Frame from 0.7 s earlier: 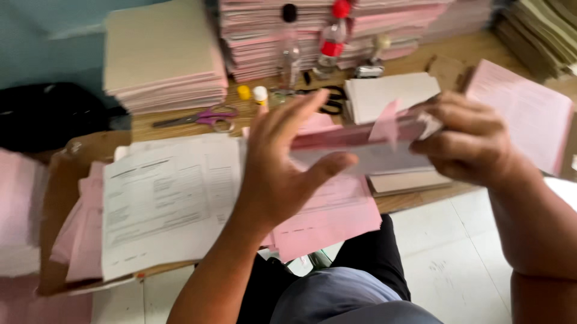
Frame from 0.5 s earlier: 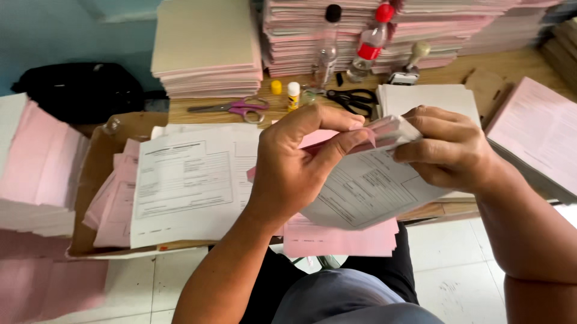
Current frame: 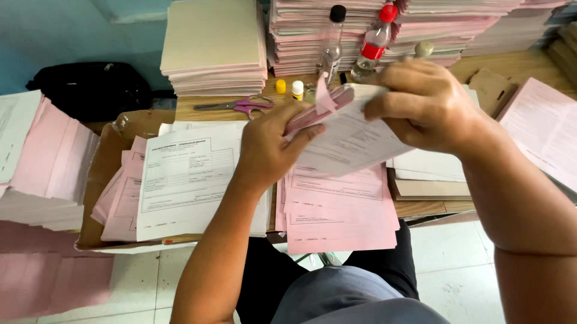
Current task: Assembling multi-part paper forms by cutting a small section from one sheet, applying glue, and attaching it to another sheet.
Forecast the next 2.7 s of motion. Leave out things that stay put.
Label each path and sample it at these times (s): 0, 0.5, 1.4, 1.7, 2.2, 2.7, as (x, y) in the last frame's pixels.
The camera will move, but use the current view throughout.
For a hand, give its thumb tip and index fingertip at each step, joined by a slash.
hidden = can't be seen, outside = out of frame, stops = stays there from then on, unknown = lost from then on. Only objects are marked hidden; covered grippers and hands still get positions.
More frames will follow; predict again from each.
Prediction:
stack of white and pink printed forms: (350, 131) (329, 115) (296, 129) (261, 133) (284, 172) (290, 179)
blank white paper sheet: (435, 148) (435, 148) (435, 148) (435, 148) (457, 103) (450, 103)
left hand: (321, 128)/(317, 109) (277, 139)/(259, 120) (275, 169)/(267, 159) (253, 177)/(241, 156) (269, 195)/(261, 179) (270, 199)/(263, 185)
right hand: (383, 96)/(376, 112) (350, 133)/(353, 115) (360, 158)/(362, 152) (431, 180)/(431, 153) (446, 166)/(448, 164) (447, 166)/(447, 162)

